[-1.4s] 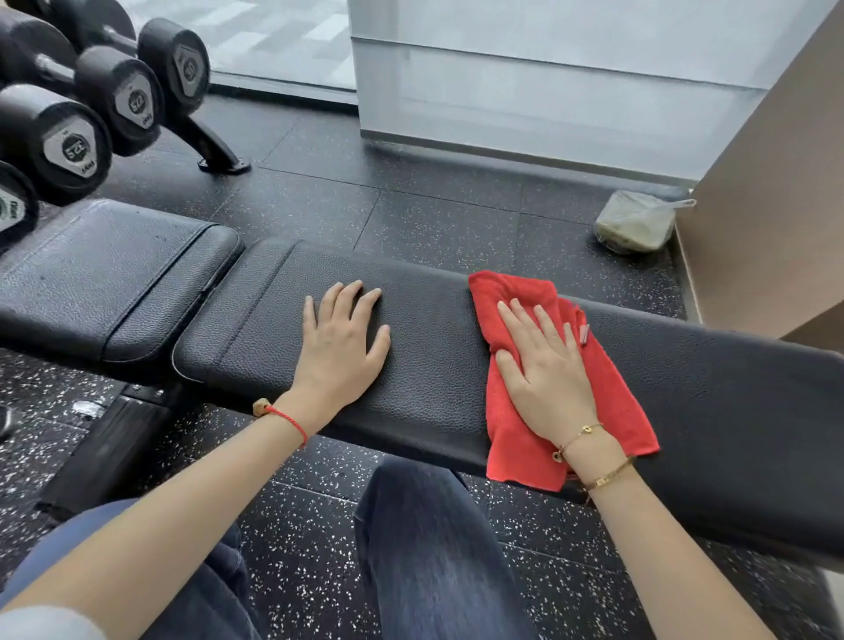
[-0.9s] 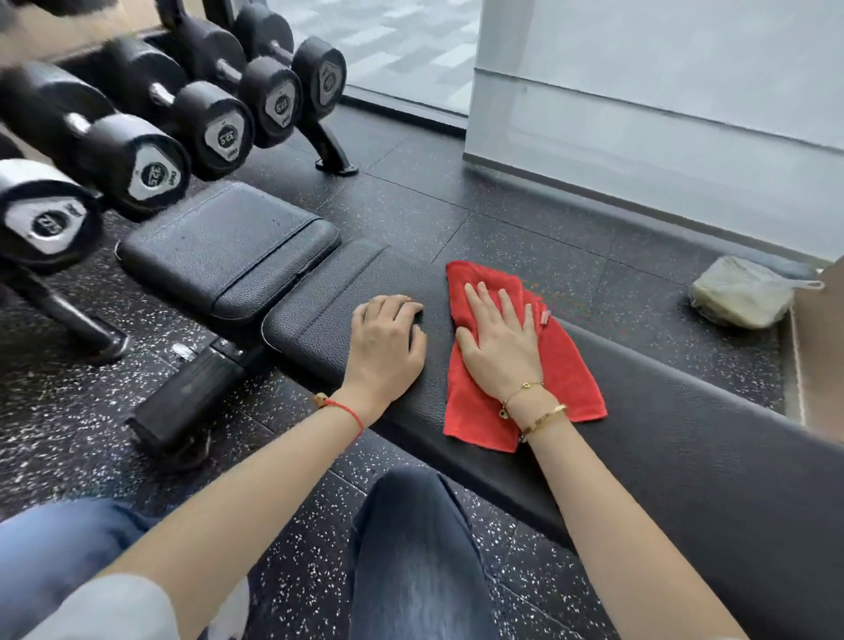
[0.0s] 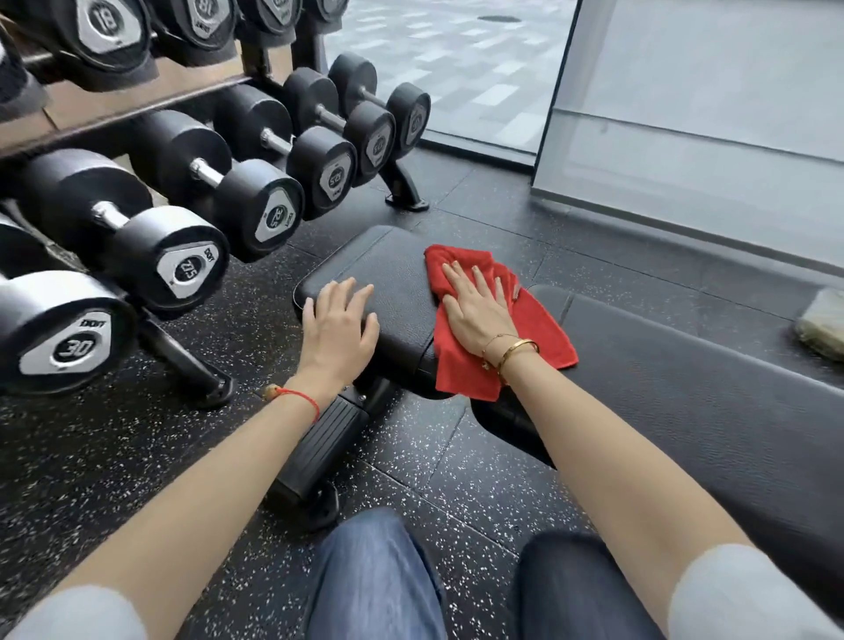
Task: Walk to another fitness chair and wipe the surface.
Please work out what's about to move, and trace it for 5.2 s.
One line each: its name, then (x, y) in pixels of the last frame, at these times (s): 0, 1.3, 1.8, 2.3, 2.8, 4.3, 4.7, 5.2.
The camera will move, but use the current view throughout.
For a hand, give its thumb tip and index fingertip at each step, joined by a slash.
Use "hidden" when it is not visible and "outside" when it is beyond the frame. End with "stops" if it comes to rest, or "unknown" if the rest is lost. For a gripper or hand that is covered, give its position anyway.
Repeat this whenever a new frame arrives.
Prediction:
red towel: (488, 321) (458, 299) (418, 313) (384, 309) (416, 269) (421, 309) (427, 274) (471, 284)
left hand: (371, 316)/(366, 286) (375, 320)/(366, 287) (327, 303)/(298, 271) (309, 297)/(289, 261) (330, 303)/(313, 273) (351, 310)/(316, 274) (350, 306)/(315, 274) (369, 305)/(345, 269)
right hand: (447, 297)/(447, 265) (415, 292)/(398, 260) (372, 313)/(349, 278) (335, 305)/(322, 267) (375, 257)/(368, 226) (380, 306)/(358, 273) (385, 262)/(376, 230) (438, 272)/(432, 239)

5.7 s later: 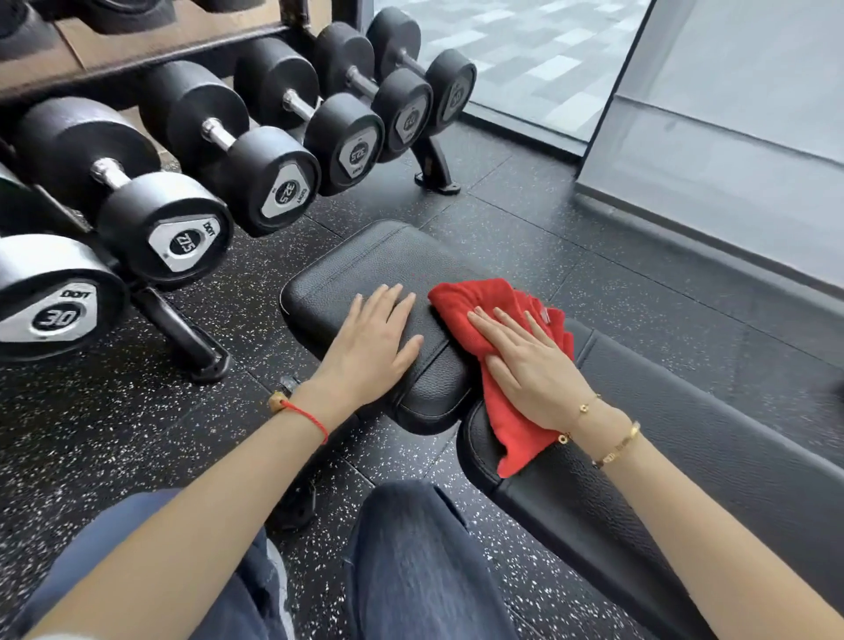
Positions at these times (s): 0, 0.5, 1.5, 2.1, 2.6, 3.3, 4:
red towel: (512, 363) (584, 384) (592, 462) (638, 435) (646, 445) (732, 548) outside
left hand: (418, 333)/(408, 287) (462, 355)/(448, 314) (463, 361)/(451, 320) (553, 391)/(562, 349) (590, 415)/(586, 389) (584, 436)/(583, 397) (725, 529)/(727, 482)
right hand: (490, 355)/(471, 311) (553, 362)/(561, 317) (546, 436)/(557, 381) (606, 390)/(627, 353) (612, 407)/(638, 367) (683, 499)/(707, 446) (833, 592)/outside

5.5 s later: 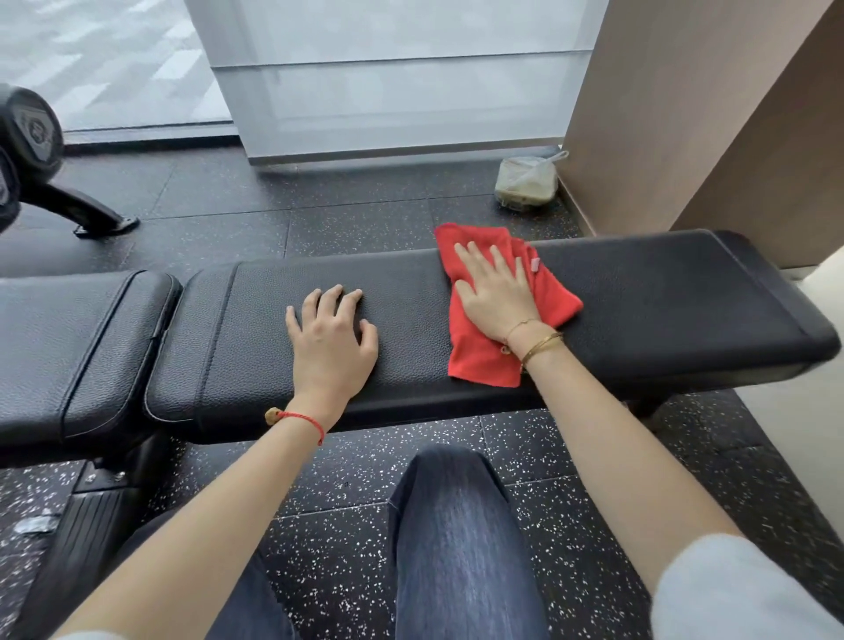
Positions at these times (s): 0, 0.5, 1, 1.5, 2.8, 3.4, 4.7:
red towel: (501, 301) (615, 313) (486, 301) (506, 297) (374, 344) (390, 333) (678, 304)
left hand: (362, 322)/(354, 294) (362, 324)/(353, 295) (362, 324)/(353, 296) (304, 321)/(299, 296) (252, 330)/(249, 303) (252, 329)/(251, 305) (445, 312)/(443, 288)
right hand: (460, 282)/(460, 246) (580, 292)/(580, 257) (447, 283)/(445, 245) (467, 278)/(470, 241) (335, 336)/(322, 291) (349, 321)/(343, 278) (648, 276)/(655, 246)

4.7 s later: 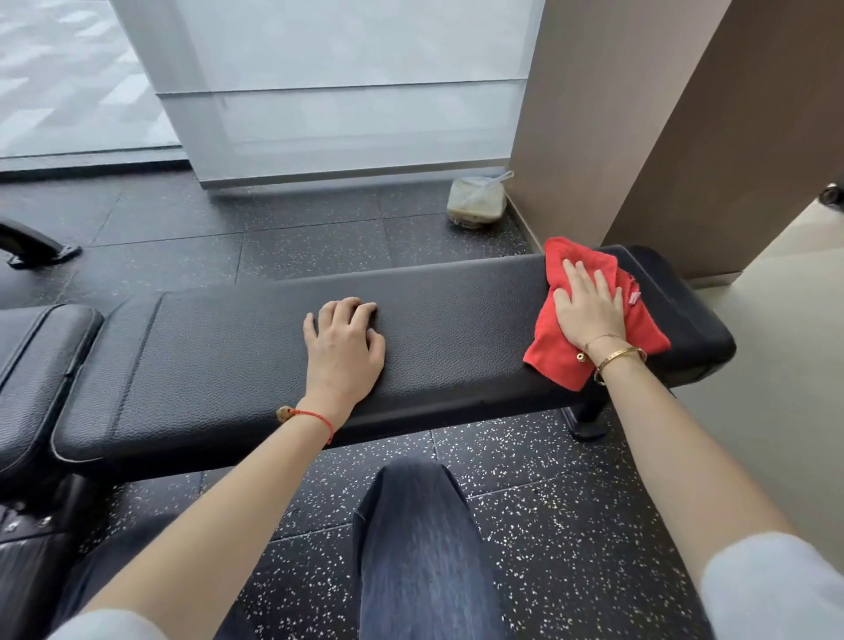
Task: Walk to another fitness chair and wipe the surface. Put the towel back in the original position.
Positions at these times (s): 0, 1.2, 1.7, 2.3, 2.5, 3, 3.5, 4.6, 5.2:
red towel: (591, 314) (385, 333) (257, 368) (233, 385) (223, 387) (163, 372) hidden hidden hidden
left hand: (369, 332)/(369, 309) (241, 349)/(241, 321) (146, 384)/(145, 358) (136, 394)/(135, 369) (136, 393)/(135, 368) (58, 397)/(72, 368) unknown
right hand: (562, 289)/(568, 262) (340, 317)/(340, 279) (204, 360)/(203, 316) (234, 362)/(268, 332) (233, 361)/(249, 343) (173, 339)/(182, 314) unknown

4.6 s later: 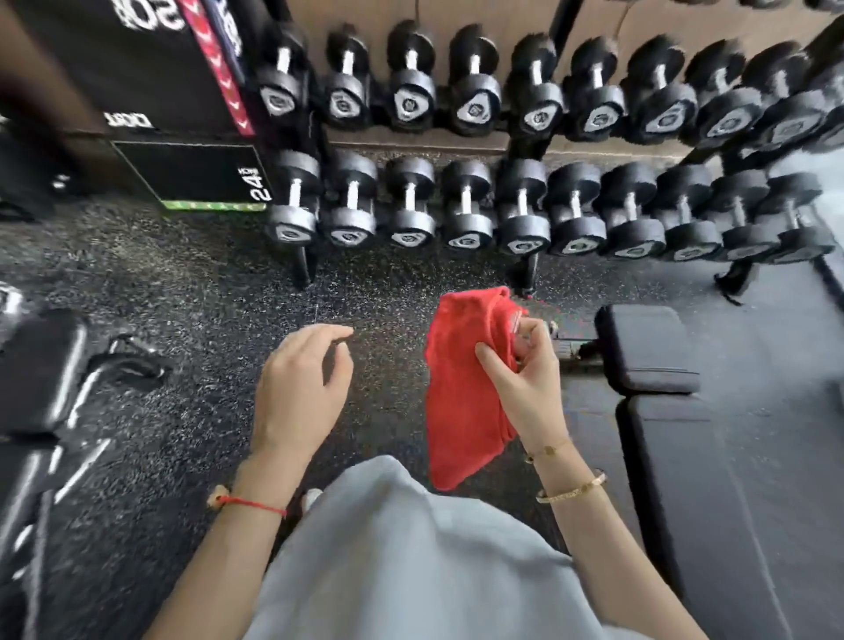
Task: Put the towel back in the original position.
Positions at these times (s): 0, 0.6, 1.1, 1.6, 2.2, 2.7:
red towel: (470, 380) (125, 344) (10, 194) outside outside outside
left hand: (338, 349)/(348, 334) outside outside outside outside outside
right hand: (478, 346)/(502, 339) (125, 304)/(152, 290) outside/(24, 154) outside outside outside

